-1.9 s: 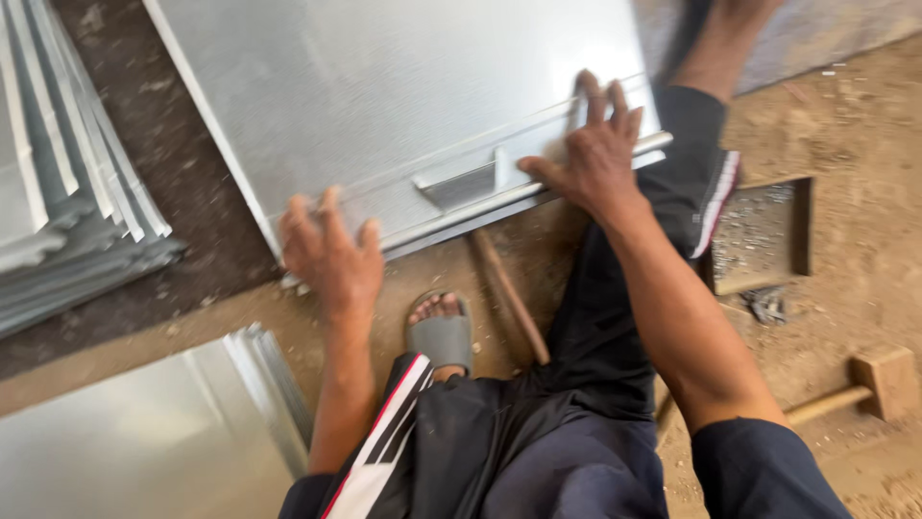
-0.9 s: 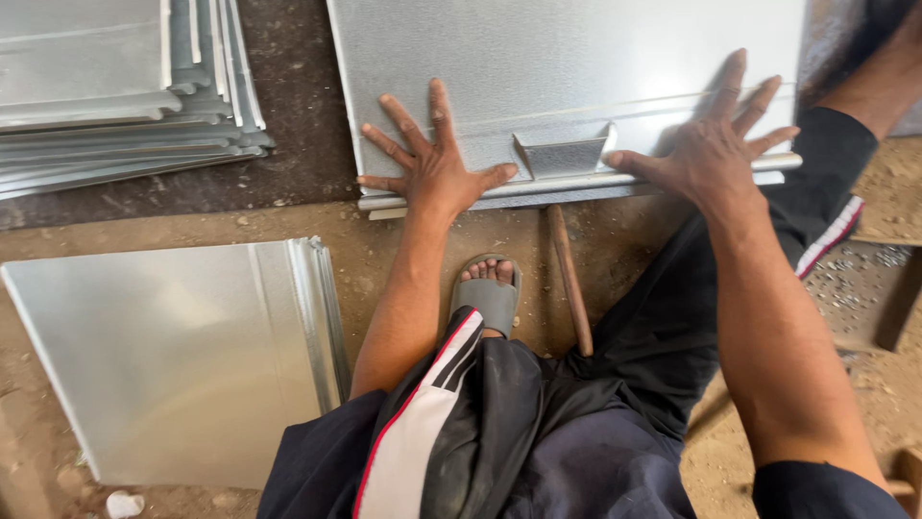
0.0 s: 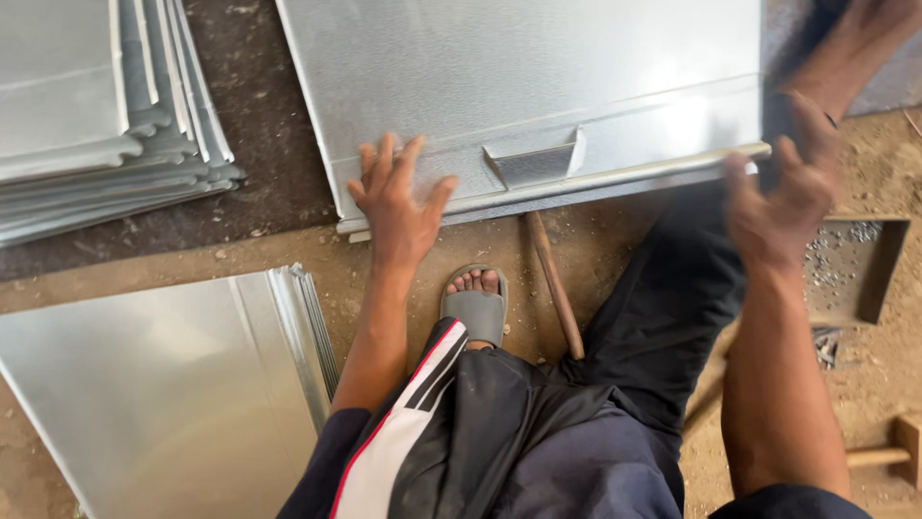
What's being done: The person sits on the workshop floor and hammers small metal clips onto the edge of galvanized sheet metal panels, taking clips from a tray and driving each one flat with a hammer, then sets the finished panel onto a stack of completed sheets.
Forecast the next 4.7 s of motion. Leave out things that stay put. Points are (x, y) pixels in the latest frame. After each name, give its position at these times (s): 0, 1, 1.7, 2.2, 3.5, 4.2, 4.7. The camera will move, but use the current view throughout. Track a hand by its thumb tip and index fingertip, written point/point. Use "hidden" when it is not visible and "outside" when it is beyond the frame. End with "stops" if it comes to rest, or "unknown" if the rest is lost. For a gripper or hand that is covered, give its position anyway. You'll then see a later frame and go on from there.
galvanized sheet metal panel with handle: (526, 98) (519, 81) (513, 87) (524, 97) (524, 102) (512, 76) (512, 93)
small steel hammer with wooden handle: (552, 274) (552, 274) (552, 274) (552, 274) (612, 246) (593, 241) (593, 240)
left hand: (463, 185)/(423, 137) (552, 203)/(555, 130) (531, 186)/(547, 129) (521, 195)/(550, 126) (550, 142)/(542, 143) (543, 143)/(541, 145) (541, 146)/(539, 147)
right hand: (725, 165)/(762, 138) (820, 287)/(818, 286) (570, 219)/(568, 211) (573, 217)/(574, 216) (601, 266)/(596, 294) (591, 272)/(591, 299) (592, 266)/(590, 297)

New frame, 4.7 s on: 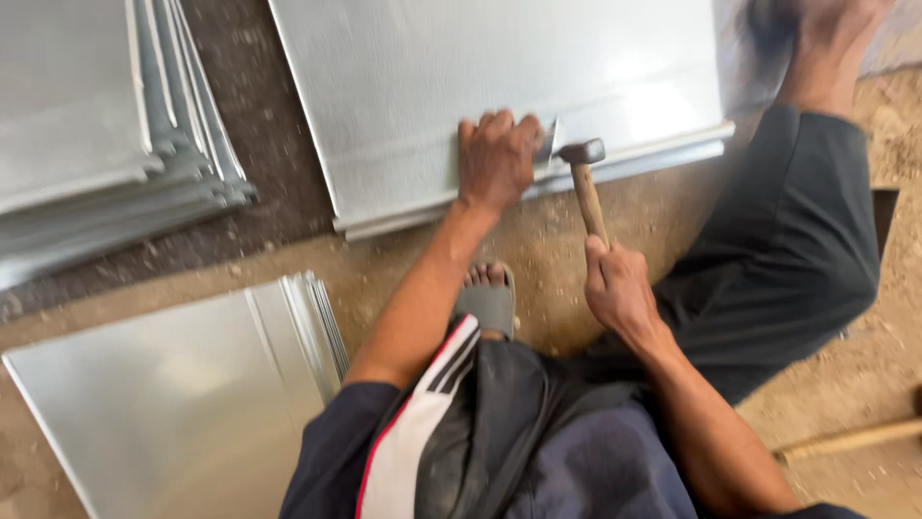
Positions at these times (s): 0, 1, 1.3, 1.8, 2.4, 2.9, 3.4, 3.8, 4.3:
galvanized sheet metal panel with handle: (504, 89) (503, 79) (504, 73) (508, 89) (510, 102) (509, 81) (488, 74) stops
small steel hammer with wooden handle: (592, 213) (608, 204) (616, 204) (633, 225) (605, 215) (610, 208) (586, 264) (583, 273) (583, 273)
left hand: (535, 137)/(533, 139) (534, 133)/(533, 134) (531, 133)/(533, 137) (531, 132)/(533, 139) (536, 135)/(534, 136) (493, 180)/(509, 132) (597, 213)/(592, 137) (647, 305)/(673, 279) (689, 377)/(724, 353)
right hand: (594, 244)/(595, 276) (604, 245)/(594, 274) (618, 235)/(607, 267) (622, 247)/(599, 290) (605, 234)/(604, 272) (624, 197)/(608, 223) (574, 276)/(589, 283) (824, 240)/(818, 234) (807, 240)/(806, 240)

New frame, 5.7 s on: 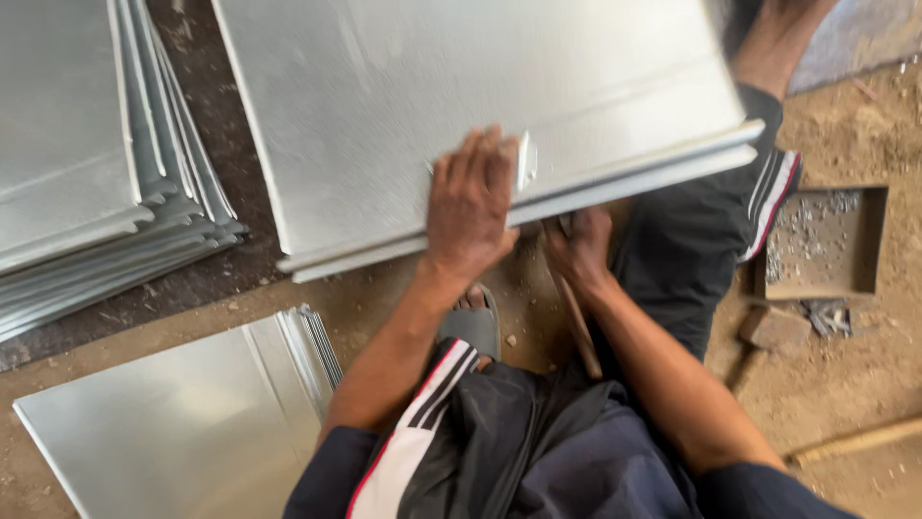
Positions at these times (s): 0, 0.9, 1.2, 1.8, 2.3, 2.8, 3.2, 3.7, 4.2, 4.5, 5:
galvanized sheet metal panel with handle: (483, 104) (479, 100) (502, 108) (465, 109) (472, 110) (475, 113) (464, 113) (464, 101) (482, 141) (479, 146) (465, 106)
small steel hammer with wooden handle: (569, 296) (560, 293) (567, 291) (609, 237) (572, 218) (560, 223) (576, 225) (602, 210) (650, 276) (665, 277) (558, 228)
left hand: (507, 201)/(510, 138) (512, 218)/(513, 140) (499, 199)/(507, 138) (502, 205)/(513, 163) (551, 218)/(514, 167) stops
right hand: (546, 211)/(549, 203) (537, 290)/(550, 301) (545, 284)/(554, 299) (606, 263)/(606, 300) (579, 247)/(585, 275) (576, 251)/(575, 277) (576, 252)/(579, 278) (610, 263)/(598, 290) (587, 279)/(583, 300) (590, 276)/(583, 293) (570, 265)/(573, 290)

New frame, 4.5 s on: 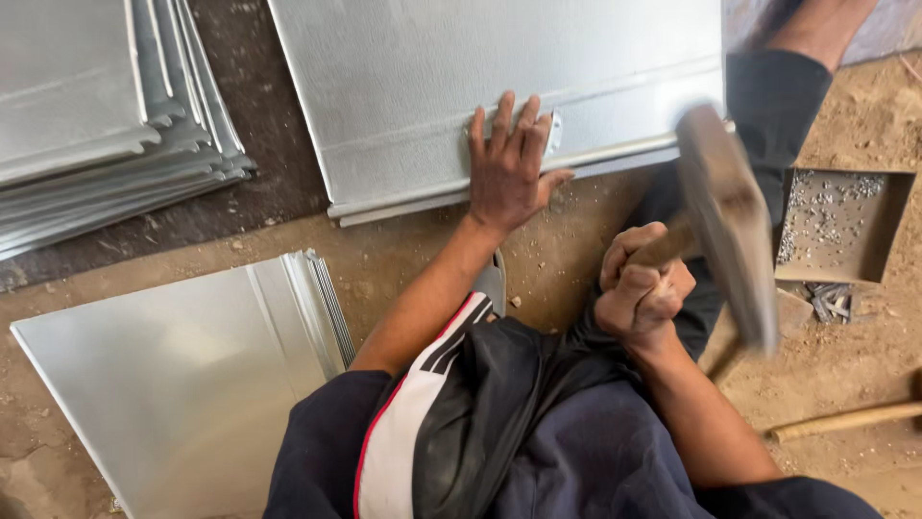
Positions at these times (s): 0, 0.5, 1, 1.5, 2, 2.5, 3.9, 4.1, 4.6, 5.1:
galvanized sheet metal panel with handle: (507, 89) (497, 44) (505, 75) (508, 63) (501, 50) (465, 34) (520, 61) (521, 62) (520, 61) (526, 47)
small steel hammer with wooden handle: (691, 238) (583, 183) (615, 184) (608, 183) (615, 192) (557, 253) stops
left hand: (568, 176)/(545, 116) (567, 176)/(542, 119) (572, 175)/(544, 116) (573, 177)/(545, 116) (556, 190)/(537, 114) (565, 171)/(552, 103) (485, 169)/(489, 163) (508, 169)/(507, 162) (506, 178)/(510, 161) (513, 187)/(507, 152)
right hand: (615, 232)/(603, 250) (593, 221)/(591, 248) (611, 208)/(603, 241) (602, 202)/(600, 231) (611, 225)/(615, 262) (709, 216)/(718, 202) (831, 242)/(819, 252) (833, 239)/(835, 233) (562, 204)/(563, 194) (571, 150)/(571, 140)

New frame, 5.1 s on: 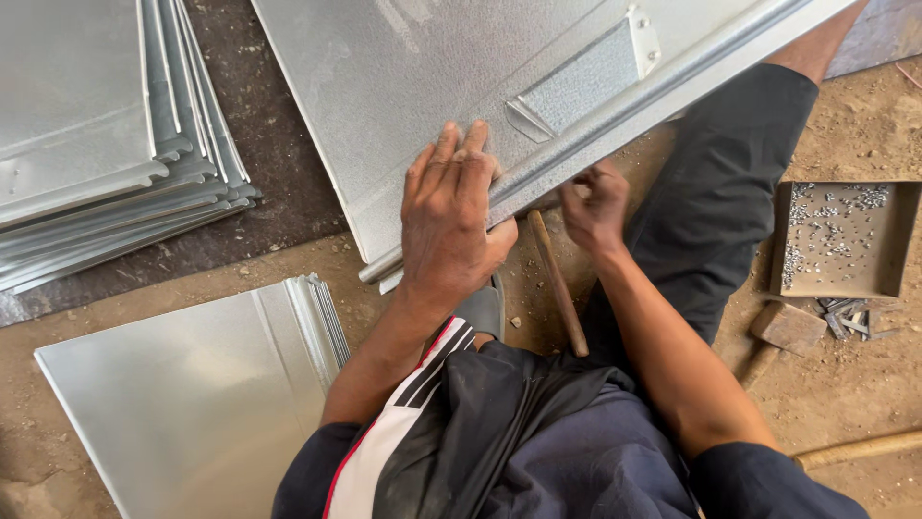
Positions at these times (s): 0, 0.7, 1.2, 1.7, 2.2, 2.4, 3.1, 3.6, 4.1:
galvanized sheet metal panel with handle: (504, 79) (509, 94) (510, 102) (513, 86) (517, 94) (521, 106) (519, 93) (527, 113) (522, 97)
small steel hammer with wooden handle: (555, 274) (555, 274) (555, 273) (597, 215) (585, 215) (608, 232) (584, 217) (614, 239) (599, 220)
left hand: (500, 211)/(491, 177) (498, 210)/(501, 186) (551, 149)/(534, 128) (558, 126)/(561, 116) stops
right hand: (561, 173)/(561, 163) (581, 171)/(578, 170) (545, 251)/(557, 252) (604, 256)/(612, 284) (597, 249)/(606, 272) (603, 254)/(602, 268) (598, 253)/(607, 278) (606, 257)/(612, 277) (606, 250)/(608, 269)

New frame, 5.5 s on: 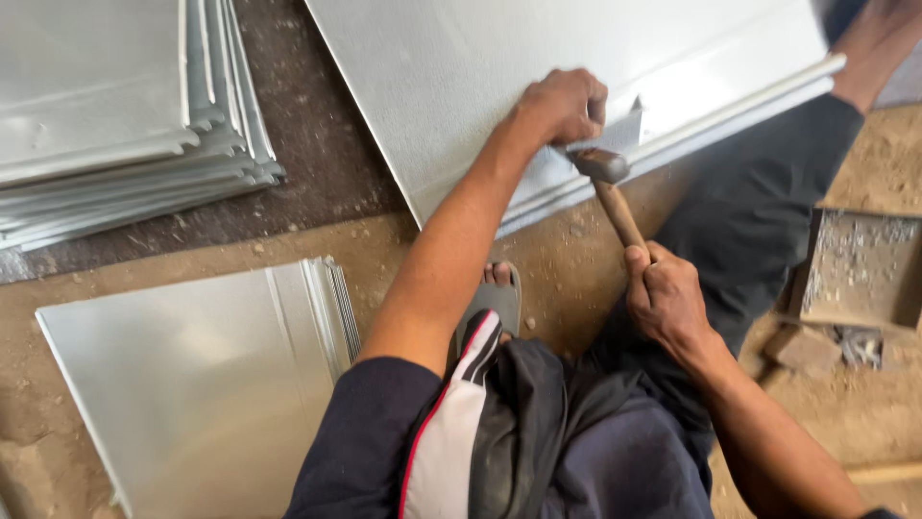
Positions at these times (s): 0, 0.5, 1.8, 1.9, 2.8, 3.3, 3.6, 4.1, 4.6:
galvanized sheet metal panel with handle: (559, 87) (558, 94) (501, 72) (508, 72) (570, 79) (563, 85) (589, 77) (550, 96) (559, 98)
small steel hammer with wooden handle: (619, 219) (617, 225) (599, 285) stops
left hand: (589, 134)/(595, 123) (592, 133)/(597, 120) (581, 157)/(580, 126) (565, 204)/(557, 158) (539, 198)/(560, 175) (540, 203)/(550, 180) (557, 208)/(556, 164) (540, 204)/(554, 184) (544, 205)/(560, 185)
right hand: (630, 252)/(632, 271) (632, 256)/(641, 280) (639, 274)/(660, 250) (774, 256)/(785, 245) (884, 258)/(881, 251) (595, 227)/(595, 219) (565, 184)/(573, 180) (622, 182)/(621, 170) (616, 192)/(617, 184)

